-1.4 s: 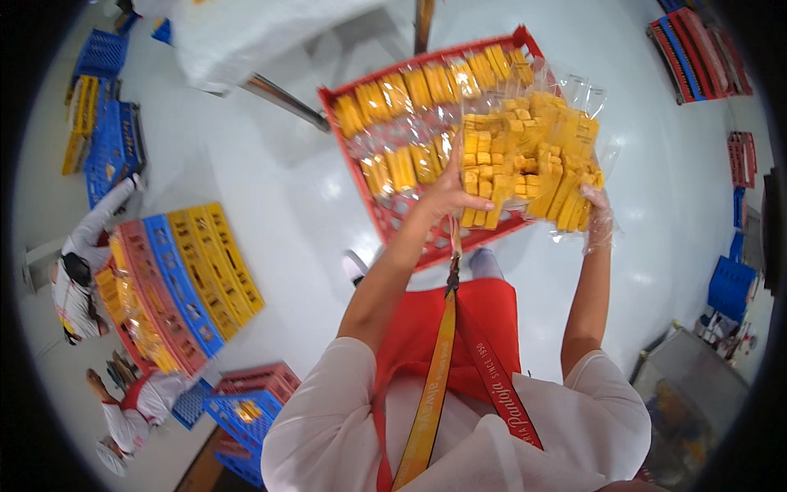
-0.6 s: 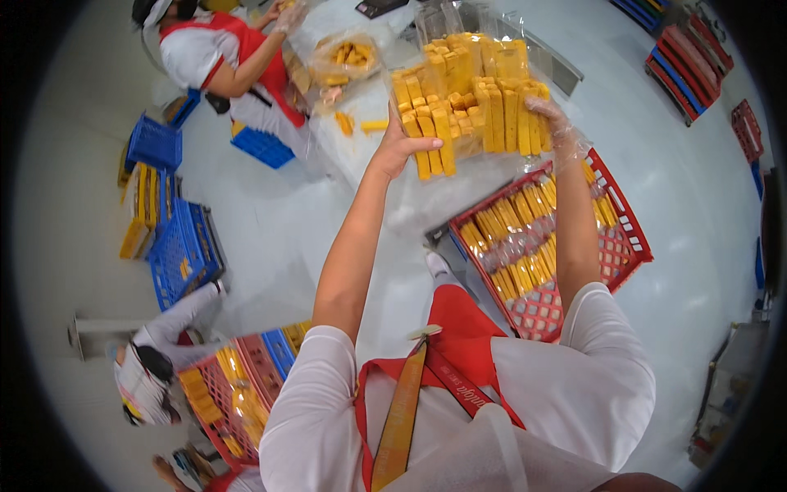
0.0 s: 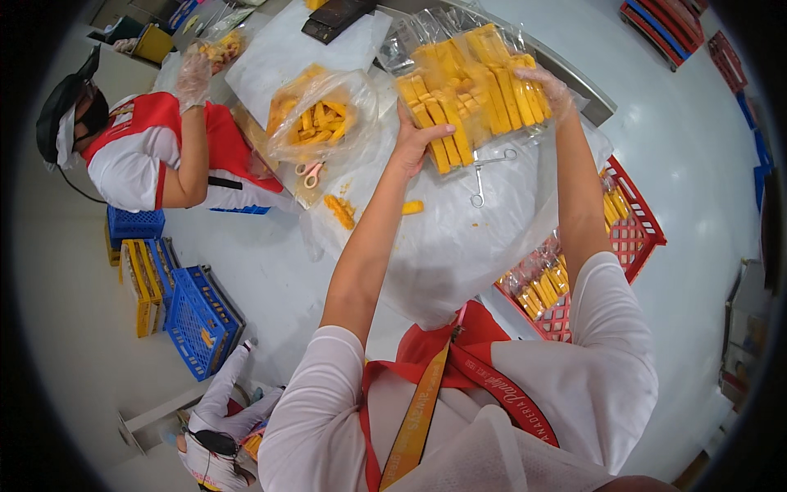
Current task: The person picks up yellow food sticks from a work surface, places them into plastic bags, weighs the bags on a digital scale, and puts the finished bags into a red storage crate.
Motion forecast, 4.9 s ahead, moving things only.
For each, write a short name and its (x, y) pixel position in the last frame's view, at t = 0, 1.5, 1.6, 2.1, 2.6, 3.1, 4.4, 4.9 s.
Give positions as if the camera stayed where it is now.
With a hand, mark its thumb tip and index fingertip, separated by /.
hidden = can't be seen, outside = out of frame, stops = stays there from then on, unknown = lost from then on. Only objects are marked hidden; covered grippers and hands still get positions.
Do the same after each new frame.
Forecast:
bunch of bagged yellow sticks: (470, 89) (499, 100) (499, 100) (499, 100) (499, 100) (497, 101) (501, 133) (500, 132)
small bag of yellow sticks: hidden (318, 47) (315, 47) (289, 79) (283, 75) stops
left hand: (453, 129)/(417, 91) (315, 68)/(313, 24) (307, 74)/(311, 29) (288, 91)/(286, 49) (404, 47)/(391, 13) (470, 37)/(458, 31) (467, 36)/(454, 29) (472, 37)/(463, 47)
right hand: (517, 71)/(502, 55) (539, 156)/(569, 165) (536, 157)/(567, 165) (532, 154)/(566, 163) (534, 154)/(568, 164) (525, 154)/(560, 157) (540, 157)/(564, 164) (536, 155)/(563, 164)

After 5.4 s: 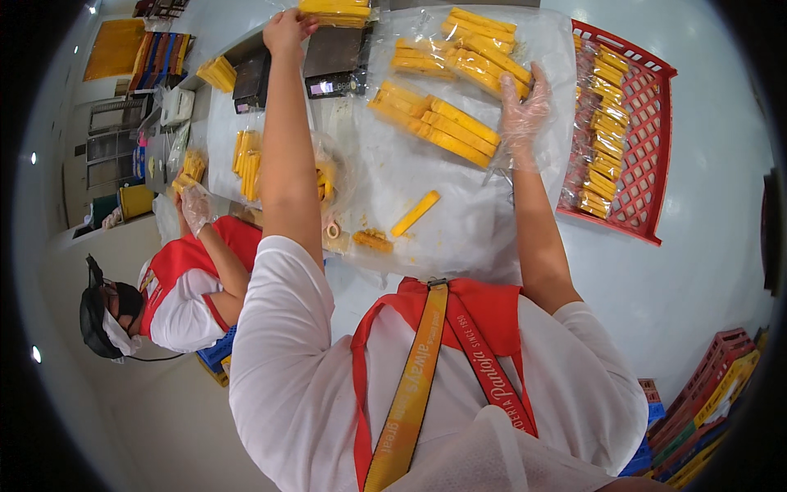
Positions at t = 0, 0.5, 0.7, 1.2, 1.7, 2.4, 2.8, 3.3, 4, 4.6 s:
bunch of bagged yellow sticks: (457, 84) (454, 88) (445, 90) (448, 98) stops
small clear bag of yellow sticks: (336, 11) (315, 52) (315, 52) (315, 52) (315, 52) (315, 52) (315, 52) (315, 52) (315, 52) hidden
single yellow food stick: (416, 213) (416, 213) (416, 213) (416, 213) (416, 213) (416, 213) (415, 211) (307, 83) hidden hidden
left hand: (299, 10)/(303, 10) (379, 62)/(373, 64) (384, 74)/(368, 65) (372, 205)/(359, 181) (393, 341)/(399, 318) (354, 272)/(349, 258) (408, 236)/(402, 217) (310, 115)/(298, 101) (263, 67)/(271, 62) (363, 306)/(377, 294)
right hand: (504, 77)/(534, 66) (507, 74)/(537, 64) (502, 72)/(530, 62) (506, 67)/(536, 59) (516, 63)/(544, 56) (520, 57)/(546, 50) (518, 63)/(542, 56) (524, 71)/(544, 65) (523, 74)/(542, 67) (523, 65)/(545, 60)

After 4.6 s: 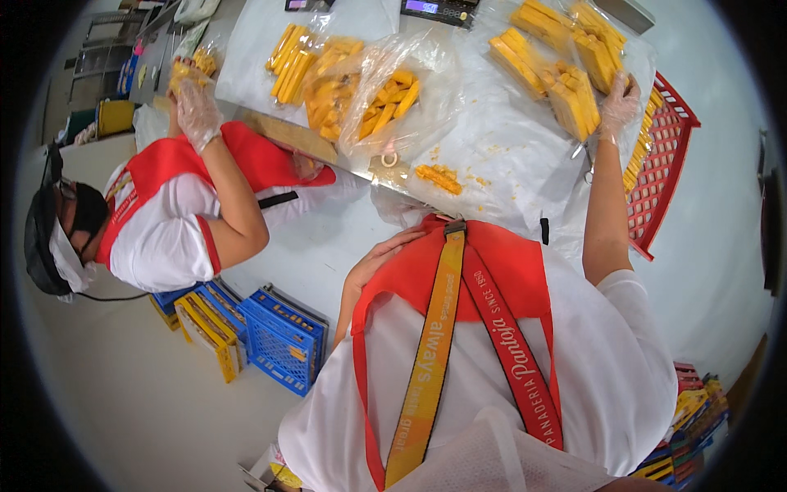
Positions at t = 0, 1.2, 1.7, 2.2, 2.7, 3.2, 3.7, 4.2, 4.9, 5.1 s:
single yellow food stick: hidden hidden hidden hidden hidden hidden hidden (478, 118) (422, 183) (422, 183)
large plastic bag of broken stick pieces: (391, 98) (391, 98) (391, 98) (391, 98) (391, 98) (391, 98) (391, 98) (391, 98) (391, 98) (357, 126)
left hand: (407, 250)/(422, 239) (267, 98)/(246, 73) (320, 157)/(311, 142) (379, 186)/(349, 168) (383, 187)/(345, 170) (381, 193)/(344, 174) (386, 190)/(351, 173) (388, 186)/(349, 167) (387, 183)/(359, 161) (386, 187)/(361, 163)
right hand: (618, 72)/(630, 76) (698, 115)/(686, 97) (463, 209)/(464, 211) (503, 220)/(513, 224) (499, 189)/(510, 198) (460, 16)/(462, 23) outside (478, 119)/(493, 112) (360, 164)/(363, 146) (362, 165)/(359, 146)

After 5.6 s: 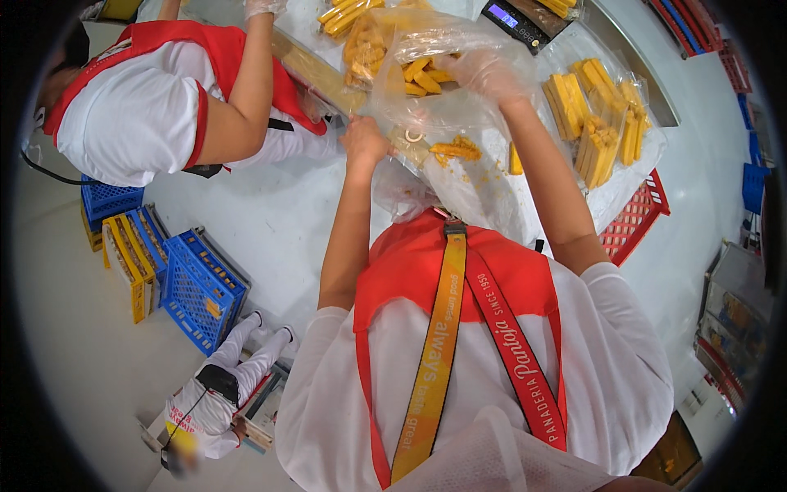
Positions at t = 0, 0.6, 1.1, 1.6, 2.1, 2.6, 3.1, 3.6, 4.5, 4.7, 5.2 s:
large plastic bag of broken stick pieces: (430, 76) (446, 72) (448, 72) (461, 72) (463, 68) (407, 7) (431, 59) (421, 65) (377, 38) (391, 40) (388, 41)
left hand: (394, 152)/(368, 124) (401, 150)/(365, 115) (397, 155)/(375, 119) (396, 144)/(365, 116) (449, 30)/(447, 4) outside (415, 69)/(417, 51) (392, 72)/(385, 53) (308, 29)/(306, 20) (316, 49)/(314, 38) (330, 149)/(332, 140)
right hand: (438, 63)/(451, 56) (414, 60)/(415, 49) (402, 47)/(416, 35) (410, 73)/(416, 58) (499, 78)/(520, 67) outside (511, 81)/(505, 88) (501, 95)/(500, 89) (560, 207)/(559, 209) (557, 204)/(556, 207) outside

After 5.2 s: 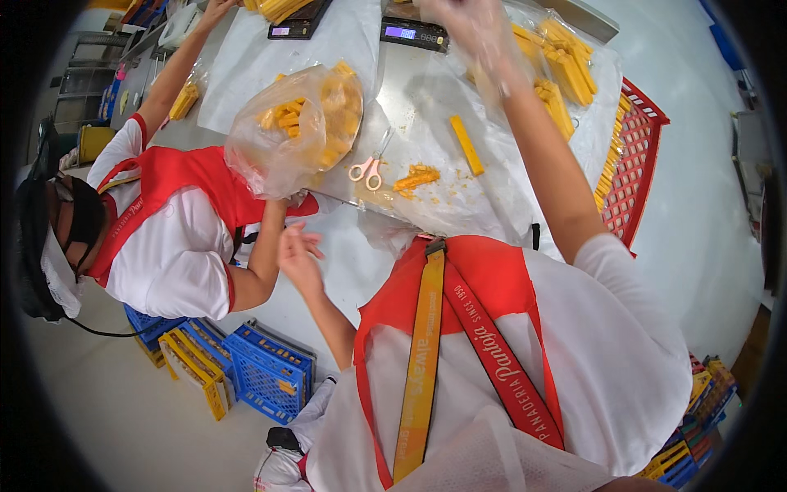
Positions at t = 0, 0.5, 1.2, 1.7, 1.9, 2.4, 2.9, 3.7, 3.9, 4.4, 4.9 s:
small clear bag of yellow sticks: hidden outside (427, 80) (425, 92) (432, 99) (520, 115) (619, 207) (476, 207) (486, 183) (496, 179) (497, 189)
left hand: (308, 231)/(308, 223) (407, 286)/(394, 268) (397, 258)/(385, 235) (408, 253)/(399, 226) (400, 262)/(387, 240) (400, 230)/(397, 215) (477, 167)/(486, 161) (439, 209)/(434, 184) (444, 207)/(435, 182) (468, 213)/(446, 166) (465, 220)/(460, 211)
right hand: outside outside (434, 99)/(457, 89) (444, 87)/(444, 55) (462, 97)/(464, 66) (519, 103)/(532, 68) (592, 166)/(604, 136) (494, 192)/(489, 179) (499, 136)/(509, 117) (502, 139)/(511, 124) (503, 157)/(513, 147)

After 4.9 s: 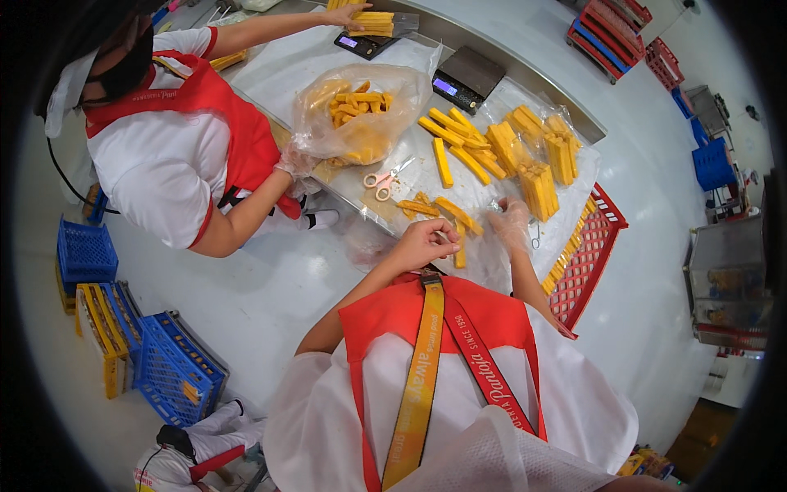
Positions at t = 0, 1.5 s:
small clear bag of yellow sticks: (477, 240) (242, 328)
left hand: (454, 249)/(452, 241) (242, 357)/(231, 342)
right hand: (490, 213)/(499, 208) (289, 288)/(297, 289)

